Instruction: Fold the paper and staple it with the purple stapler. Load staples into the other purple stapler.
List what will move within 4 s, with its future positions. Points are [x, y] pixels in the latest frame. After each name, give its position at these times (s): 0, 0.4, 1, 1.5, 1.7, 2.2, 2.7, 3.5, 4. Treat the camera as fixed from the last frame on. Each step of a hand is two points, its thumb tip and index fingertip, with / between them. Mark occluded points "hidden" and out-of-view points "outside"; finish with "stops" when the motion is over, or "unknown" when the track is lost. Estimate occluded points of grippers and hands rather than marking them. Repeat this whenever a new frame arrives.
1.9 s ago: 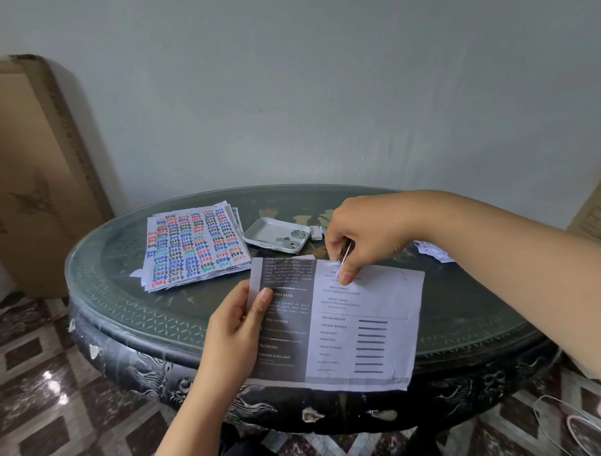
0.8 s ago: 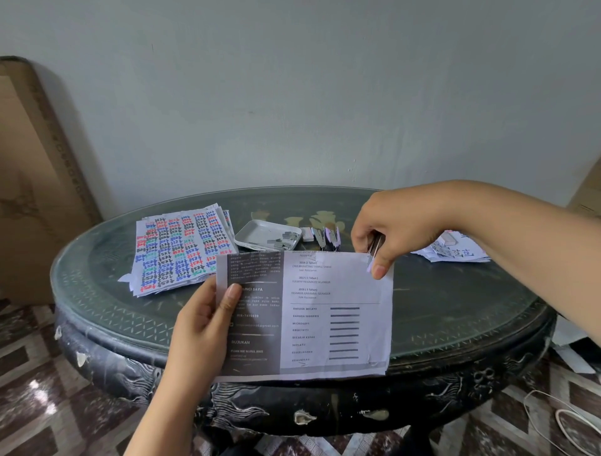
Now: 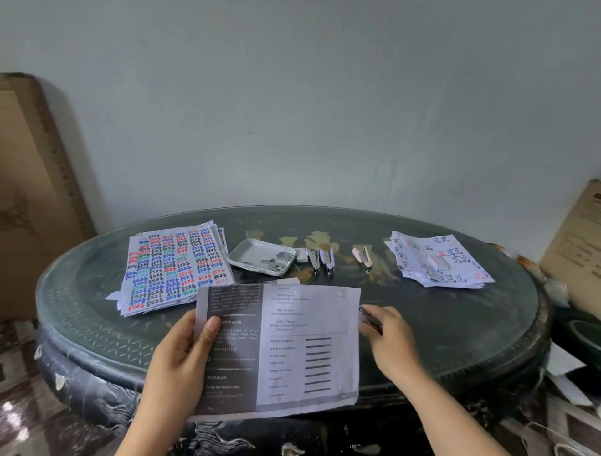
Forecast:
folded gray and white printed paper: [277, 351] [279, 353] [341, 351] [468, 274] [483, 268] [468, 263] [446, 262] [454, 263] [454, 263]
metal stapler with purple tip: [370, 319] [366, 324] [360, 333] [355, 340] hidden hidden hidden [353, 335] [353, 280]
left hand: [217, 324]/[228, 331] [223, 324]/[230, 332] [299, 295]/[293, 313] [406, 262]/[395, 246] [432, 268]/[421, 248] [442, 265]/[428, 250] [451, 272]/[440, 256] [265, 295]/[250, 276] [270, 264]/[262, 249]
right hand: [358, 322]/[357, 312] [353, 333]/[347, 340] [380, 323]/[374, 323] [507, 280]/[500, 283] [518, 271]/[510, 273] [499, 263]/[497, 259] [469, 268]/[479, 261] [349, 361]/[359, 360] [356, 290]/[364, 303]

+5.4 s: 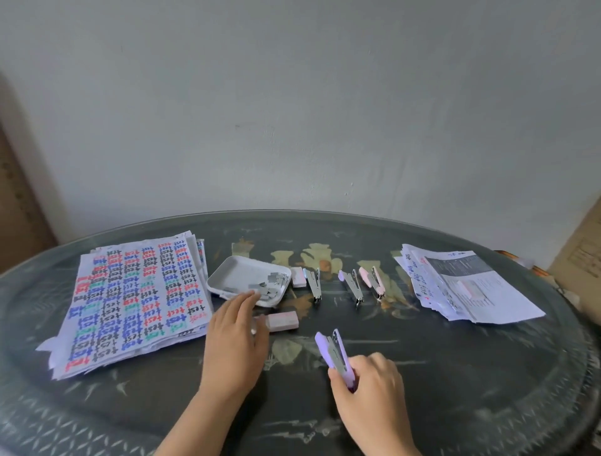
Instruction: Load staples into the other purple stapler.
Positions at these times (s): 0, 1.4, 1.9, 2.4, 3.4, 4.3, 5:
purple stapler: [336, 358] [307, 396] [303, 400] [309, 392] [306, 408] [312, 418] [305, 419]
left hand: [260, 322]/[257, 301] [299, 406]/[307, 381] [246, 379]/[246, 374] [253, 395]/[254, 393] [293, 410]/[302, 381] [299, 414]/[302, 403] [301, 416]/[301, 402]
right hand: [335, 378]/[352, 397] [317, 400]/[307, 410] [362, 385]/[347, 373] [356, 378]/[354, 376] [311, 426]/[306, 381] [326, 425]/[302, 418] [311, 429]/[318, 424]

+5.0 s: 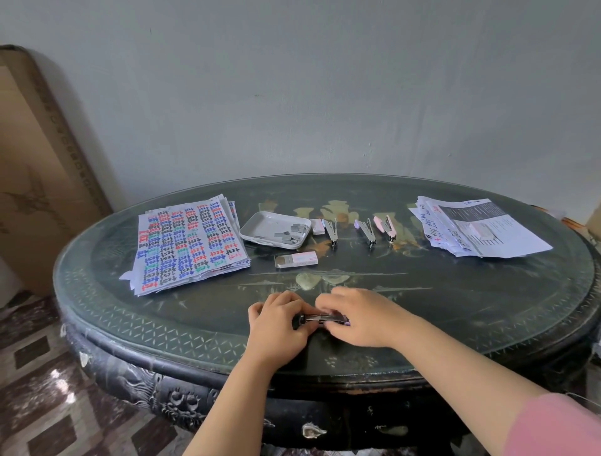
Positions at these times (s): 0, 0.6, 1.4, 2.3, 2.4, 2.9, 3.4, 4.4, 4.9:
purple stapler: [321, 320] [330, 319] [334, 320] [326, 316] [326, 315] [323, 303] [332, 300] stops
small strip of staples: hidden hidden hidden hidden [333, 302] [339, 286] [318, 251] hidden hidden
left hand: [318, 319]/[319, 311] [320, 319]/[316, 310] [322, 320]/[318, 315] [320, 316]/[315, 313] [318, 314]/[314, 311] [308, 306]/[305, 300] [296, 277]/[290, 272] [250, 259]/[236, 243] [250, 258]/[236, 243]
right hand: [325, 325]/[330, 321] [354, 313]/[321, 313] [345, 307]/[314, 315] [335, 311]/[334, 312] [334, 309]/[332, 307] [346, 280]/[344, 268] [323, 253]/[322, 253] [291, 254]/[288, 260] [282, 263]/[278, 258]

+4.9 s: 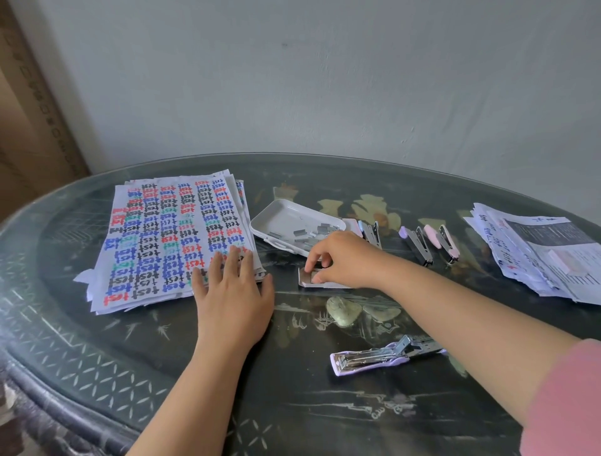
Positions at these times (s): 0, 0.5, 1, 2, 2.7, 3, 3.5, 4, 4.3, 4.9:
purple stapler: [385, 355] [385, 355] [385, 355] [372, 370] [367, 377] [365, 375] [363, 373] [366, 372] [366, 369] [389, 368]
small strip of staples: hidden hidden [312, 276] [390, 377] [385, 391] [380, 389] [382, 388] [385, 393] [385, 393] hidden
left hand: [266, 271]/[247, 245] [265, 272]/[246, 246] [266, 272]/[247, 246] [359, 390]/[352, 364] [357, 393]/[356, 375] [356, 391]/[356, 373] [355, 392]/[354, 373] [356, 390]/[356, 375] [357, 391]/[356, 376] [360, 397]/[357, 378]
right hand: [309, 283]/[303, 274] [314, 280]/[310, 277] [311, 276]/[316, 280] [394, 376]/[391, 372] [391, 392]/[396, 399] [390, 400]/[387, 399] [399, 407]/[389, 396] [409, 397]/[409, 374] [399, 397]/[389, 380] [453, 421]/[444, 386]

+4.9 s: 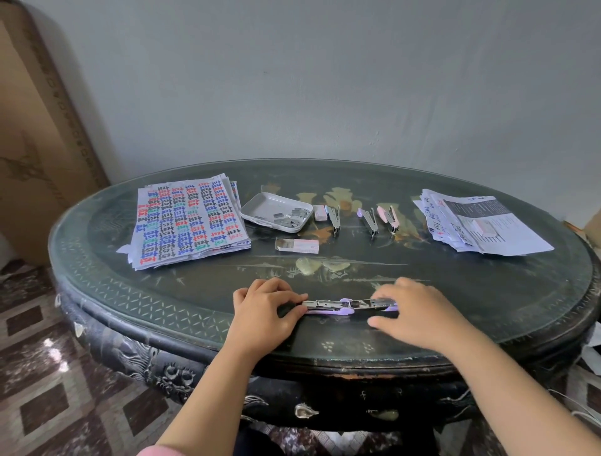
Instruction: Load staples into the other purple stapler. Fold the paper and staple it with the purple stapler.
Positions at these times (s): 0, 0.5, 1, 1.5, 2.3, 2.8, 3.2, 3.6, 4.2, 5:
purple stapler: [344, 307] [325, 304] [331, 311] [335, 311] [395, 294] stops
paper with colorful writing: [189, 220] [189, 220] [189, 220] [189, 220] [189, 220] [183, 218] [174, 219] [173, 215] [191, 228] [298, 298]
left hand: [308, 306]/[309, 298] [309, 305]/[309, 299] [317, 327]/[314, 298] [321, 328]/[312, 283] [286, 280]/[287, 274] [156, 234]/[140, 250] [134, 238]/[123, 241] [118, 232]/[121, 233] [118, 282]/[132, 276] [243, 341]/[224, 319]
right hand: [368, 317]/[367, 301] [329, 307]/[316, 287] [327, 329]/[328, 308] [328, 326]/[332, 308] [336, 277]/[345, 262] [229, 231]/[234, 235] [223, 229]/[225, 215] [237, 235]/[220, 214] [252, 264]/[236, 226] [351, 335]/[342, 339]

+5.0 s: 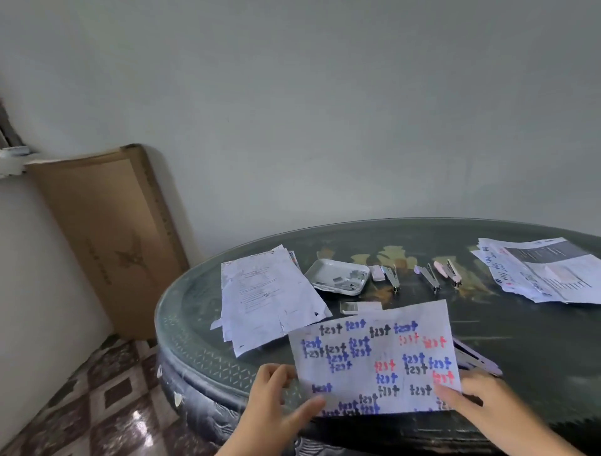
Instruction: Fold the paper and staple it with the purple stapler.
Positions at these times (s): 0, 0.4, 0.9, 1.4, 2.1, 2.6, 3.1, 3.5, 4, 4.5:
purple stapler: [475, 359] [475, 359] [475, 359] [475, 359] [475, 359] [475, 359] [470, 349] [467, 340] [440, 268] [363, 301]
paper with colorful writing: [376, 361] [378, 384] [379, 370] [374, 373] [380, 375] [382, 368] [394, 359] [380, 380] [391, 385] [411, 392]
left hand: [333, 405]/[310, 384] [320, 385]/[307, 379] [374, 366]/[356, 335] [336, 371]/[319, 337] [336, 372]/[320, 337] [335, 372]/[320, 338] [342, 340]/[339, 339] [324, 343]/[319, 339] [324, 348]/[328, 353] [332, 343]/[337, 345]
right hand: [435, 399]/[426, 405] [426, 404]/[429, 351] [388, 372]/[381, 334] [414, 367]/[426, 337] [424, 364]/[440, 385] [418, 353]/[434, 350] [452, 364]/[443, 349] [453, 341]/[471, 327] [433, 276]/[423, 269] [352, 334]/[353, 320]

